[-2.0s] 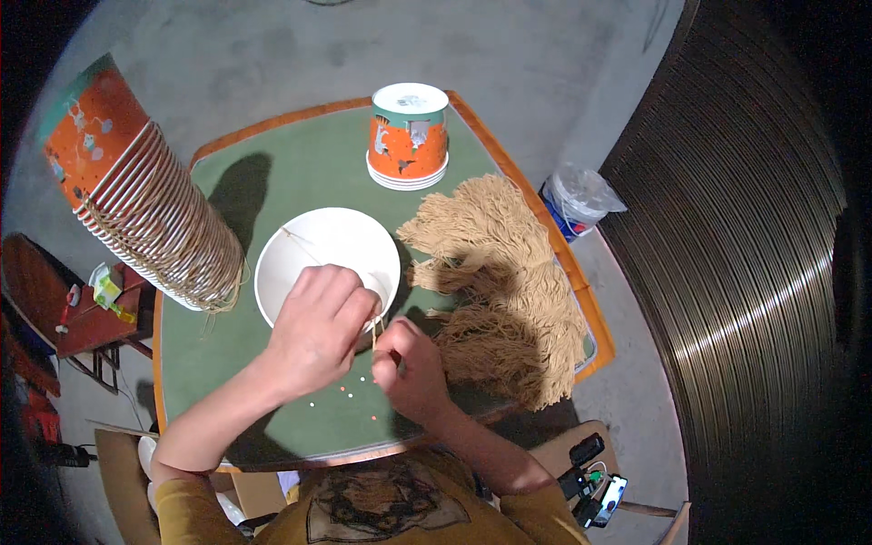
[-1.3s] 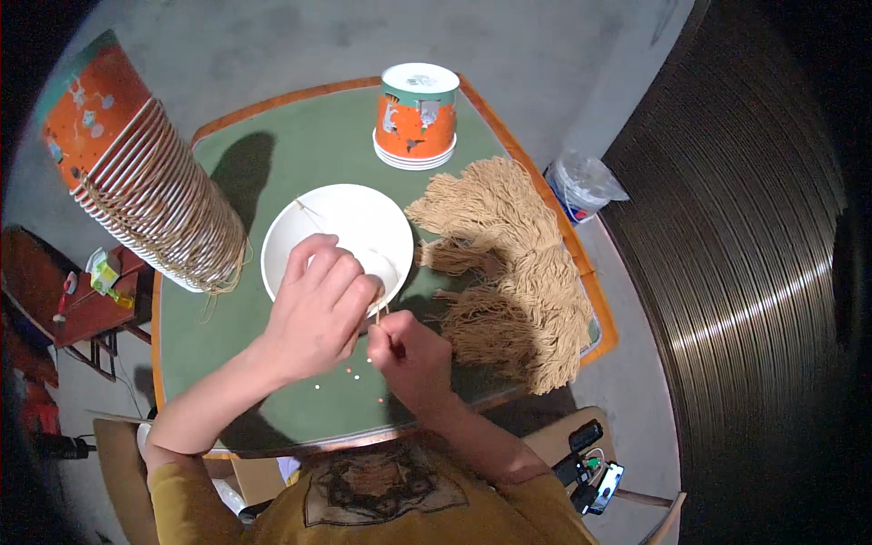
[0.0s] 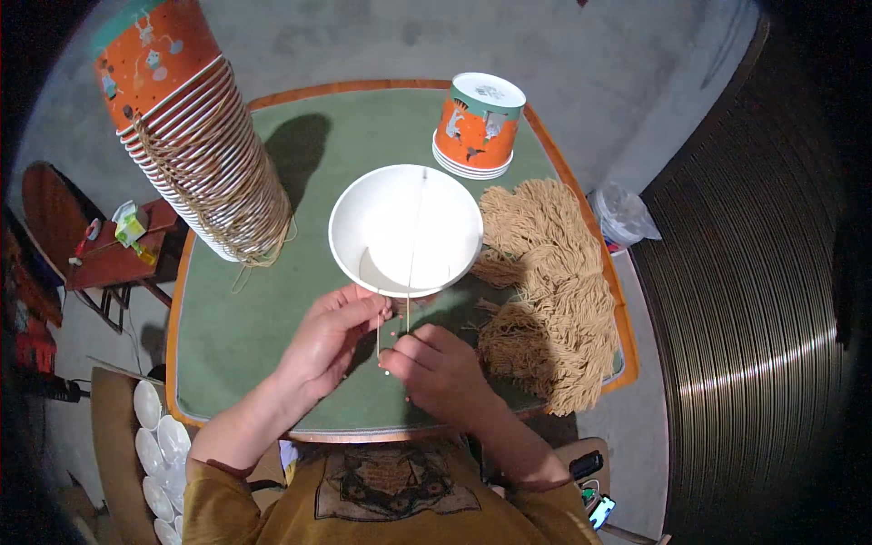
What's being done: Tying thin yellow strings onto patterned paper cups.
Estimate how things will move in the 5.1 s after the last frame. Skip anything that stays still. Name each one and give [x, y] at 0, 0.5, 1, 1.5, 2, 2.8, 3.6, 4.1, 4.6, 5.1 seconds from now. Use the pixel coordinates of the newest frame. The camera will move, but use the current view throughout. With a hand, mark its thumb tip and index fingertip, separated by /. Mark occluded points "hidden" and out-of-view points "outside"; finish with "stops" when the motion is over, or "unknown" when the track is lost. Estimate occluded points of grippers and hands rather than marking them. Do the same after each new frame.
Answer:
orange patterned paper cup: [406, 233] [410, 231] [410, 228] [340, 109] outside [168, 39] [160, 62] [156, 51] stops
orange patterned paper cup: [480, 121] [480, 121] [480, 121] [480, 121] [480, 121] [480, 121] [480, 121] [482, 121] [465, 137] [492, 84]
short stack of paper cups: [471, 168] [471, 168] [471, 168] [471, 168] [471, 168] [471, 168] [471, 168] [471, 168] [439, 191] [437, 164]
thin yellow string: [409, 300] [410, 287] [457, 185] [328, 97] [158, 23] [190, 83] hidden hidden hidden hidden
left hand: [379, 297]/[388, 298] [380, 288]/[390, 291] [355, 281]/[350, 251] [259, 293]/[119, 91] unknown
right hand: [398, 370]/[389, 360] [399, 362]/[393, 354] [480, 261]/[479, 239] [449, 18]/[448, 49] unknown

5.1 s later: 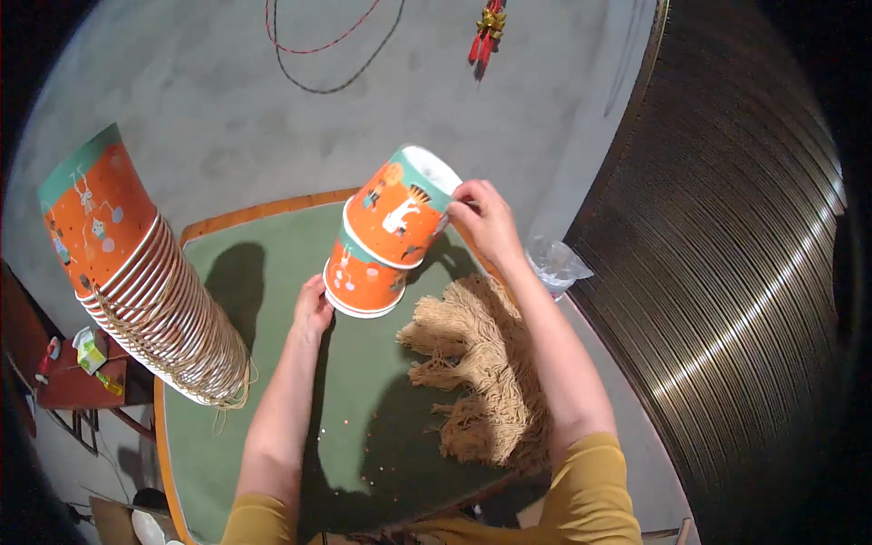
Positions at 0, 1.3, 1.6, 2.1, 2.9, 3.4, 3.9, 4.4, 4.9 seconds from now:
orange patterned paper cup: [402, 207] [325, 375] [338, 394] [323, 385] stops
thin yellow string: hidden hidden hidden hidden hidden [388, 459] [408, 439] [404, 431] [368, 436]
left hand: [323, 279]/[325, 271] [279, 388]/[285, 377] [274, 399]/[280, 396] [252, 413]/[274, 404] [411, 519]/[418, 486] [348, 486]/[356, 490] [367, 483]/[357, 510] [336, 445]/[331, 426] [342, 443]/[343, 424]
right hand: [452, 209]/[457, 200] [460, 393]/[459, 378] [410, 411]/[415, 368] [509, 384]/[506, 377] [421, 517]/[405, 504] [430, 445]/[428, 434] [364, 502]/[356, 470] [372, 458]/[382, 448] [364, 445]/[376, 437]

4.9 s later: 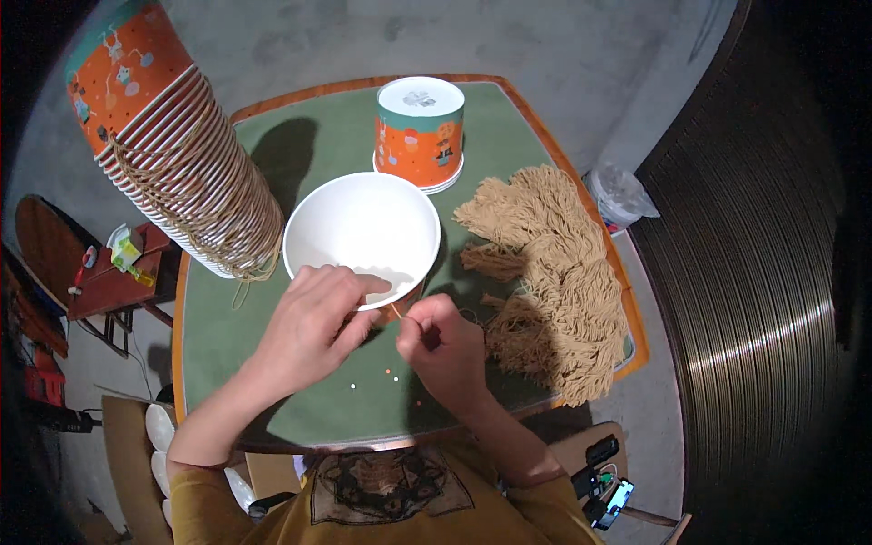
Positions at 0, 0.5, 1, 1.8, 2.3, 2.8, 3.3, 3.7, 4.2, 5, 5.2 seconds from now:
thin yellow string: [405, 316] [405, 316] [407, 314] [401, 310] [401, 308] [402, 293] [396, 273] [424, 257] [424, 270] [405, 269] [427, 262]
left hand: [372, 317]/[377, 293] [376, 319]/[379, 292] [380, 319]/[385, 290] [391, 299]/[379, 297] [389, 309]/[382, 308] [364, 279]/[360, 268] [394, 284]/[414, 257] [408, 261]/[408, 266] [415, 276]/[420, 283] [404, 267]/[412, 259] [397, 271]/[403, 252]
right hand: [398, 328]/[413, 318] [401, 329]/[420, 321] [404, 323]/[420, 316] [405, 314]/[419, 307] [401, 318]/[415, 311] [426, 289]/[439, 271] [406, 262]/[396, 267] [433, 240]/[421, 240] [435, 226]/[423, 228] [409, 292]/[418, 275] [439, 279]/[442, 261]

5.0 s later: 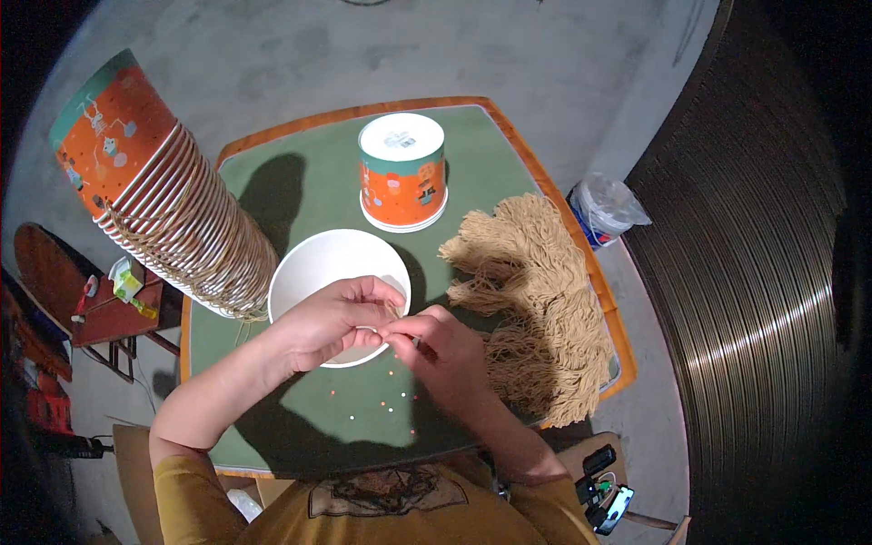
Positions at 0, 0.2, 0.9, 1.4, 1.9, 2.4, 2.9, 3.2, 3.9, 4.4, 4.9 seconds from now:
thin yellow string: [391, 316] [412, 308] [396, 320] [412, 327] [412, 326] [405, 338] [404, 330] stops
left hand: [390, 314]/[398, 305] [384, 317]/[389, 299] [387, 322]/[394, 298] [388, 324]/[397, 297] [372, 323]/[388, 294] [384, 332]/[380, 325] [382, 332]/[377, 309] [382, 327]/[381, 297] [390, 328]/[392, 293] stops
right hand: [396, 337]/[402, 323] [423, 323]/[426, 305] [406, 332]/[410, 317] [398, 331]/[411, 317] [399, 331]/[414, 320] [395, 342]/[409, 328] [396, 335]/[407, 326] [402, 331]/[413, 322] [416, 335]/[413, 321] [424, 339]/[416, 334] [413, 344]/[413, 336]

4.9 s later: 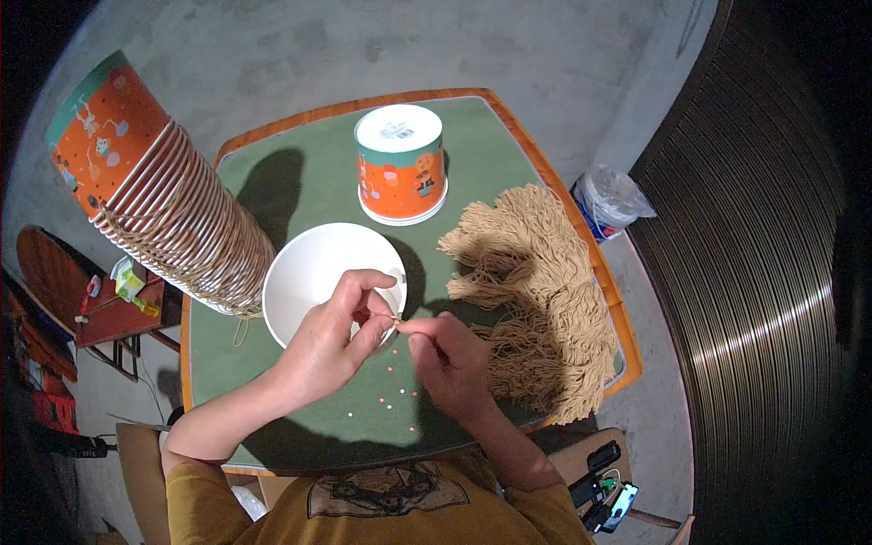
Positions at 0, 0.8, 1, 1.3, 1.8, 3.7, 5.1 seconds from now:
orange patterned paper cup: [334, 287] [334, 287] [334, 287] [334, 287] [334, 287] [329, 296] [330, 311]
thin yellow string: [396, 323] [402, 323] [405, 323] [400, 321] [403, 331] [351, 420] [400, 293]
left hand: [384, 321]/[386, 283] [399, 335]/[407, 300] [395, 331]/[399, 298] [381, 319]/[380, 310] [387, 320]/[380, 315] [339, 361]/[354, 362] [296, 339]/[276, 321]
right hand: [410, 340]/[410, 331] [408, 333]/[415, 323] [415, 327]/[420, 321] [413, 329]/[418, 322] [412, 346]/[421, 337] [358, 441]/[354, 435] [437, 311]/[409, 319]

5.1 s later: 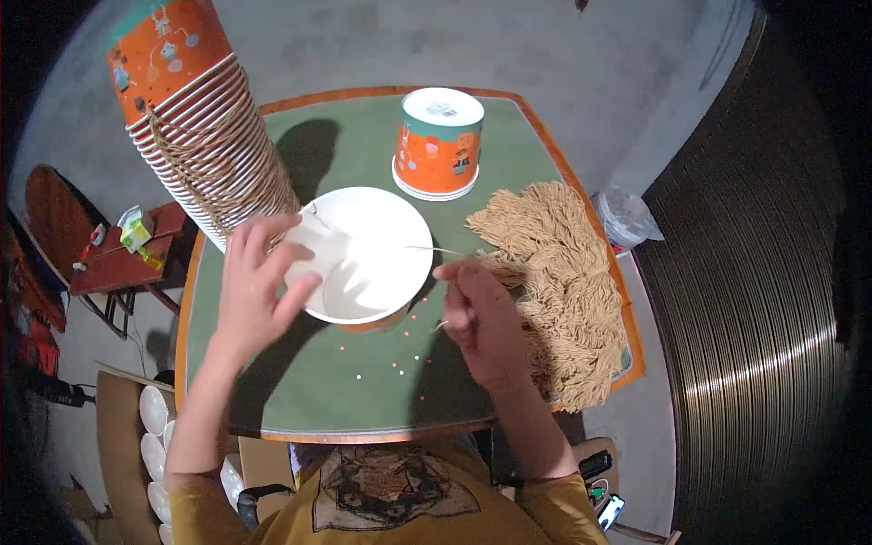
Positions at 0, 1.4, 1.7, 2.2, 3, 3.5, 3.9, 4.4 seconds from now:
orange patterned paper cup: [360, 259] [353, 256] [356, 252] [347, 268] [347, 268] [345, 266] [340, 253] [338, 246]
thin yellow string: [433, 249] [411, 234] [420, 242] [439, 256] [428, 281] [418, 270] [412, 233] [404, 221]
left hand: [320, 283]/[301, 263] [371, 292]/[377, 278] [354, 323]/[373, 306] [415, 366]/[421, 310] [407, 380]/[405, 362] [353, 339]/[361, 312] [347, 301]/[368, 271] [352, 304]/[374, 271]
right hand: [468, 270]/[438, 277] [399, 278]/[412, 236] [468, 264]/[447, 257] [461, 297]/[439, 306] [408, 386]/[413, 351] [409, 353]/[420, 343] [392, 309]/[404, 299] [386, 298]/[396, 296]

